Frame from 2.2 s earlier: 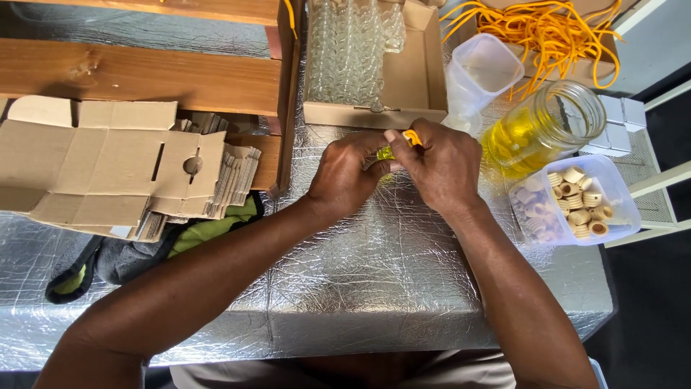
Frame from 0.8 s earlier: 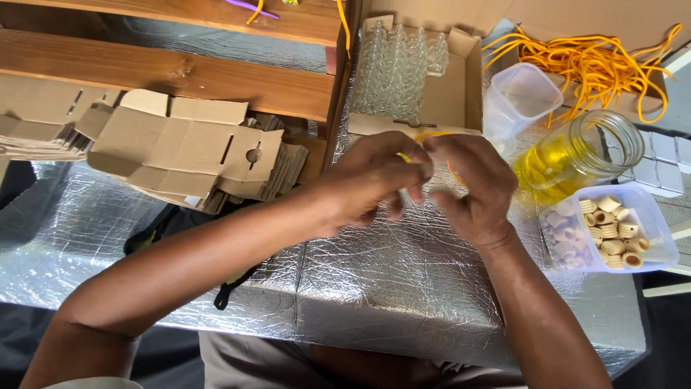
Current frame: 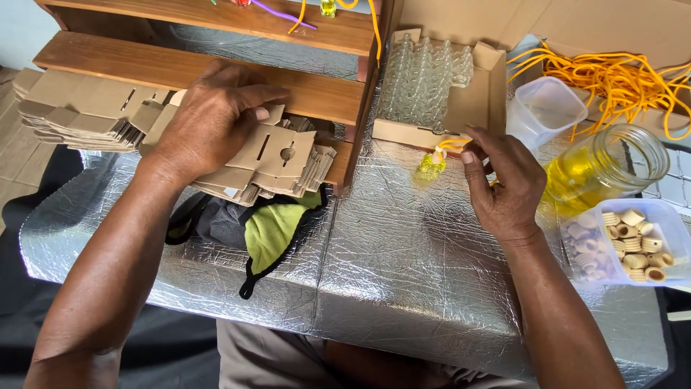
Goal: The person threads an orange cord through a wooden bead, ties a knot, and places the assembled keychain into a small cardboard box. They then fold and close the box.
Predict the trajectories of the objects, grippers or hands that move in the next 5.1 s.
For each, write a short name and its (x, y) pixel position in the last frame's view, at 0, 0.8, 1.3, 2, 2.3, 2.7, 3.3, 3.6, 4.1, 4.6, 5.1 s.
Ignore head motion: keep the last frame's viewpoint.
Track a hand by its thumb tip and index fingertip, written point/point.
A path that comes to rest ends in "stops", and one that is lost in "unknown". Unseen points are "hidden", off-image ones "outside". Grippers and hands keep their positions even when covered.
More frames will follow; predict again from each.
small folding cardboard box: (229, 151) (283, 124) (422, 171) (440, 184) (439, 218) (442, 230) stops
left hand: (255, 111)/(287, 94) (226, 45)/(217, 53) (388, 124)/(389, 122) (401, 151)/(420, 135) (428, 190)/(427, 171) (428, 193)/(430, 191) (427, 192)/(418, 184) (427, 191)/(422, 178) (429, 189)/(434, 170) (429, 191)/(438, 171) (430, 193)/(440, 173)
right hand: (470, 148)/(468, 129) (476, 158)/(459, 141) (462, 168)/(454, 142) (487, 156)/(495, 146) (488, 186)/(472, 181) (484, 188)/(482, 179) (475, 189)/(461, 179) (478, 189)/(463, 184) (495, 191)/(481, 165) (490, 193)/(474, 179) (487, 193)/(471, 186)

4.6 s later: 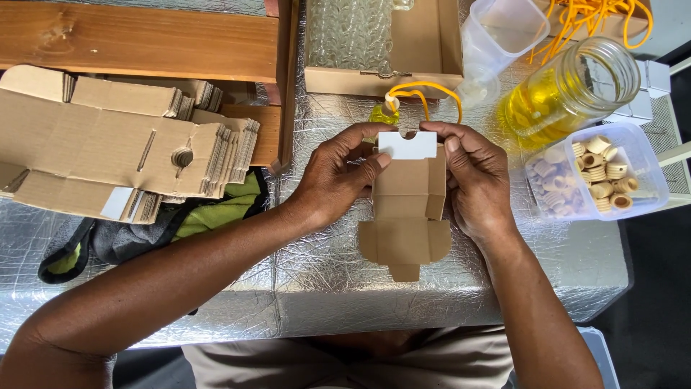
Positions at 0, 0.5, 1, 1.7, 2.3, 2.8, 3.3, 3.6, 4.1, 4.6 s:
small folding cardboard box: (407, 201) (405, 201) (405, 203) (405, 207) (402, 211) (401, 214) (407, 215) (406, 201) (406, 198) (407, 192)
left hand: (386, 155)/(393, 128) (386, 157)/(395, 129) (388, 160)/(399, 134) (369, 152)/(383, 117) (388, 159)/(392, 138) (397, 163)/(396, 143) (393, 164)/(388, 147) (384, 156)/(378, 140) (384, 156)/(377, 141) (385, 159)/(374, 147)
right hand: (454, 144)/(434, 129) (450, 143)/(431, 137) (437, 144)/(419, 140) (420, 151)/(412, 138) (407, 161)/(399, 131) (406, 165)/(396, 142) (443, 142)/(433, 119) (438, 147)/(436, 139) (465, 126)/(457, 111) (382, 213)/(429, 126)

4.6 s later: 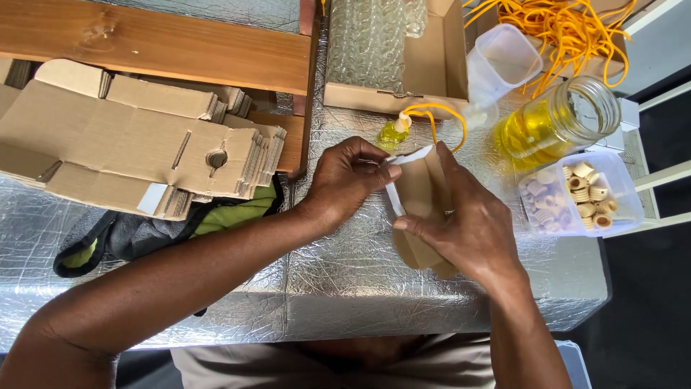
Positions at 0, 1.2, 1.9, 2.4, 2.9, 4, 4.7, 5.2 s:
small yellow bottle with wooden cap and orange cord: (394, 133) (394, 133) (394, 133) (394, 133) (396, 132) (397, 196) stops
small folding cardboard box: (419, 203) (413, 190) (414, 190) (414, 191) (415, 193) (408, 194) (414, 197) (404, 197)
left hand: (397, 172)/(388, 160) (387, 184)/(391, 167) (392, 181)/(401, 163) (390, 181)/(401, 161) (397, 183)/(403, 163) (403, 171)/(404, 165) (402, 174)/(404, 166) (410, 184)/(404, 171)
right hand: (396, 222)/(442, 144) (417, 212)/(435, 187) (418, 214)/(427, 181) (440, 159)/(459, 130) (402, 128)/(406, 109) (402, 178)/(406, 169) (419, 167)/(417, 160) (412, 166)/(404, 152)

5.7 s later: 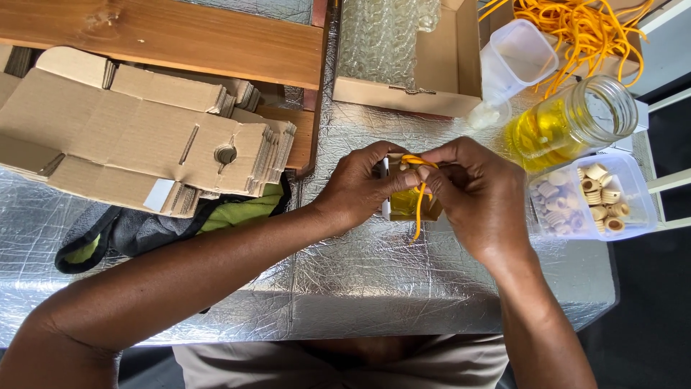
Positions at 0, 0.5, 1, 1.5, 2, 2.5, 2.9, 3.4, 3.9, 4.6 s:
small folding cardboard box: (416, 191) (417, 185) (425, 185) (416, 180) (416, 186) (416, 186) (413, 186) (418, 171) (426, 172) (427, 177)
left hand: (420, 177)/(415, 167) (409, 164)/(411, 161) (408, 164)/(409, 162) (408, 160)/(408, 159) (413, 171)/(414, 160) (405, 170)/(410, 157) (402, 171)/(408, 156) (400, 162)/(405, 150) (399, 158)/(402, 143) (405, 162)/(409, 143)
right hand: (423, 169)/(421, 161) (429, 178)/(421, 168) (398, 230)/(390, 230) (426, 199)/(406, 170) (424, 185)/(421, 173) (427, 184)/(424, 177) (429, 178)/(422, 173) (406, 188)/(399, 184) (483, 183)/(479, 173) (451, 193)/(470, 163)

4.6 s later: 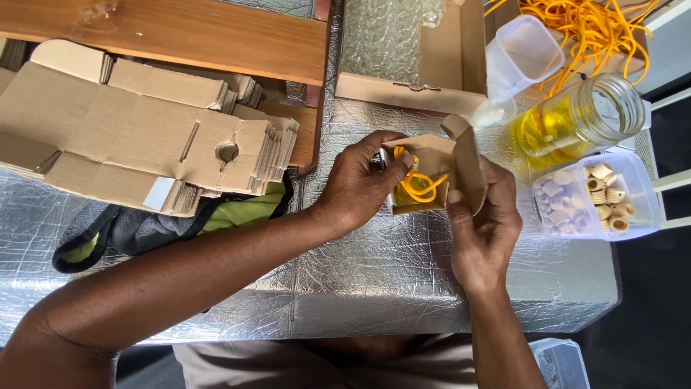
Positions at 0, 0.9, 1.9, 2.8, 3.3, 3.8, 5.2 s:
small yellow bottle with wooden cap and orange cord: (410, 187) (414, 188) (400, 183) (406, 185) (404, 185) (404, 176) (398, 176)
small folding cardboard box: (432, 175) (429, 173) (404, 171) (424, 184) (426, 186) (427, 174) (418, 173)
left hand: (409, 160)/(414, 140) (408, 163)/(411, 143) (386, 167)/(395, 129) (407, 163)/(410, 140) (402, 165)/(413, 136) (401, 155)/(414, 129) (395, 156)/(402, 141)
right hand: (456, 191)/(475, 161) (453, 166)/(441, 149) (383, 214)/(387, 123) (387, 254)/(447, 160) (393, 260)/(450, 169) (412, 255)/(455, 169) (399, 232)/(430, 142)

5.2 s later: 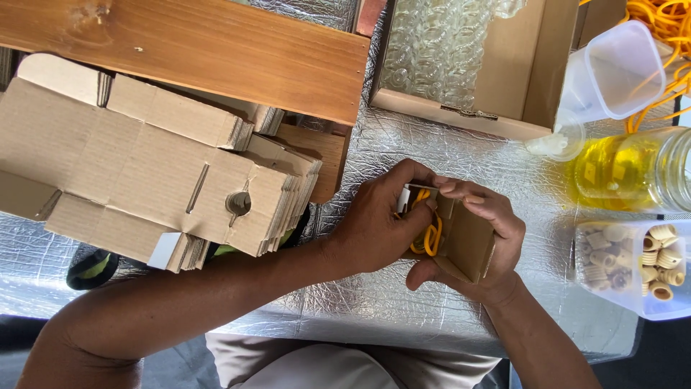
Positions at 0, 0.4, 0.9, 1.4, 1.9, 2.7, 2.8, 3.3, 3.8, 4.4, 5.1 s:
small yellow bottle with wooden cap and orange cord: (425, 228) (427, 230) (422, 225) (421, 229) (421, 230) (423, 227) (426, 227) (443, 216) stops
small folding cardboard box: (449, 229) (449, 229) (439, 225) (438, 225) (439, 226) (438, 224) (439, 223) (456, 212) (449, 211) stops
left hand: (427, 202)/(438, 184) (427, 205)/(438, 185) (420, 203)/(428, 179) (420, 202)/(426, 178) (420, 203)/(427, 181) (423, 198)/(431, 177) (427, 198)/(434, 178) (437, 236)/(449, 143) (432, 230)/(445, 145) (438, 226)/(445, 148) (427, 213)/(442, 153)
right hand: (416, 288)/(471, 204) (422, 290)/(470, 201) (406, 276)/(451, 175) (430, 271)/(468, 170) (440, 279)/(459, 177) (416, 260)/(441, 195) (418, 255)/(442, 193) (438, 242)/(476, 168) (440, 247)/(465, 174) (451, 254)/(467, 169) (449, 254)/(466, 173)

